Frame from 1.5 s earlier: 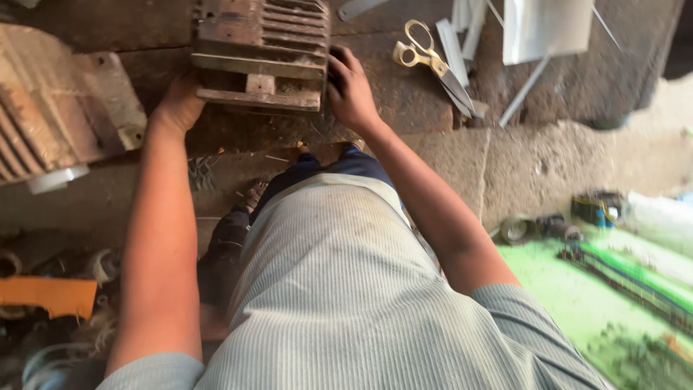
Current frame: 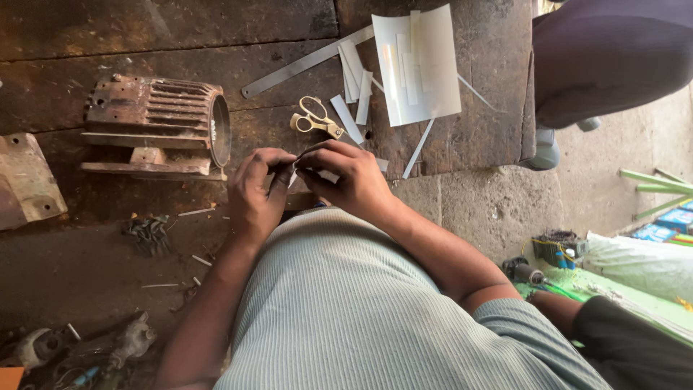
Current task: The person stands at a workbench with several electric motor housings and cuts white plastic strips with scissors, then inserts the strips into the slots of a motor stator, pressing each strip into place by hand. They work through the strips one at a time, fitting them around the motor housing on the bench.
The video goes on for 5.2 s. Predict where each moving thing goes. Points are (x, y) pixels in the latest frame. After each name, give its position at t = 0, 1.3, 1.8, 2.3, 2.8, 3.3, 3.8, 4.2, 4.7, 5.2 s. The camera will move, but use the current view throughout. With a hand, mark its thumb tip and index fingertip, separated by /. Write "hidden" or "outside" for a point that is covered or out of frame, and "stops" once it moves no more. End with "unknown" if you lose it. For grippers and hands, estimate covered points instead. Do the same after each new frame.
brass-handled scissors: (322, 122) (322, 122) (322, 122) (322, 122) (322, 122) (313, 139) (328, 123) (333, 154) (339, 139) (312, 141)
white plastic strip: (293, 175) (290, 185) (285, 203) (283, 213) (275, 170) (270, 139) (263, 141) (296, 172) (283, 156) (273, 142)
left hand: (292, 168)/(287, 156) (290, 190)/(270, 173) (281, 200)/(279, 189) (287, 197)/(284, 185) (298, 158)/(295, 154) (294, 168)/(298, 147) (298, 151)/(309, 141) (309, 191)/(301, 182) (300, 131)/(295, 133) (296, 166)/(300, 149)
right hand: (307, 179)/(302, 163) (310, 189)/(310, 171) (295, 207)/(294, 198) (294, 197)/(296, 188) (308, 164)/(313, 152) (317, 144)/(321, 131) (314, 123)/(326, 124) (307, 151)/(307, 144) (322, 137)/(336, 125) (314, 145)/(318, 133)

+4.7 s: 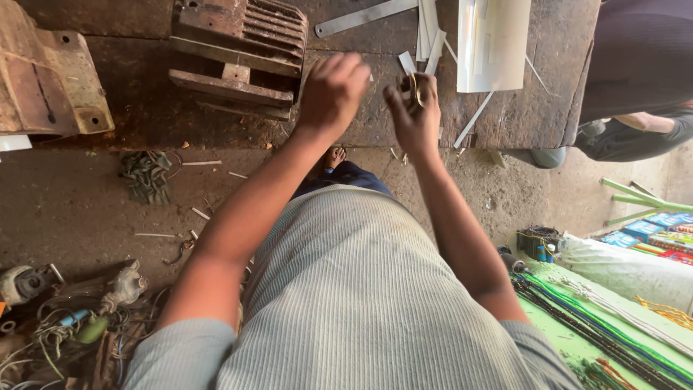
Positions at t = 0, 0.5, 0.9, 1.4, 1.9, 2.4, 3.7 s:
brass-handled scissors: (413, 95) (369, 96) (372, 83) (395, 89) stops
white plastic strip: (348, 105) (331, 91) (325, 90) (344, 98) (297, 85) hidden hidden
left hand: (370, 82)/(364, 83) (351, 120)/(357, 103) (360, 113)/(361, 105) (337, 100)/(338, 92) (298, 140)/(293, 132) (281, 160)/(276, 153) (139, 45)/(152, 32)
right hand: (393, 91)/(408, 81) (369, 101)/(374, 90) (375, 90)/(378, 76) (349, 112)/(355, 85) (295, 86)/(295, 70) (274, 84)/(275, 65) (281, 93)/(285, 69)

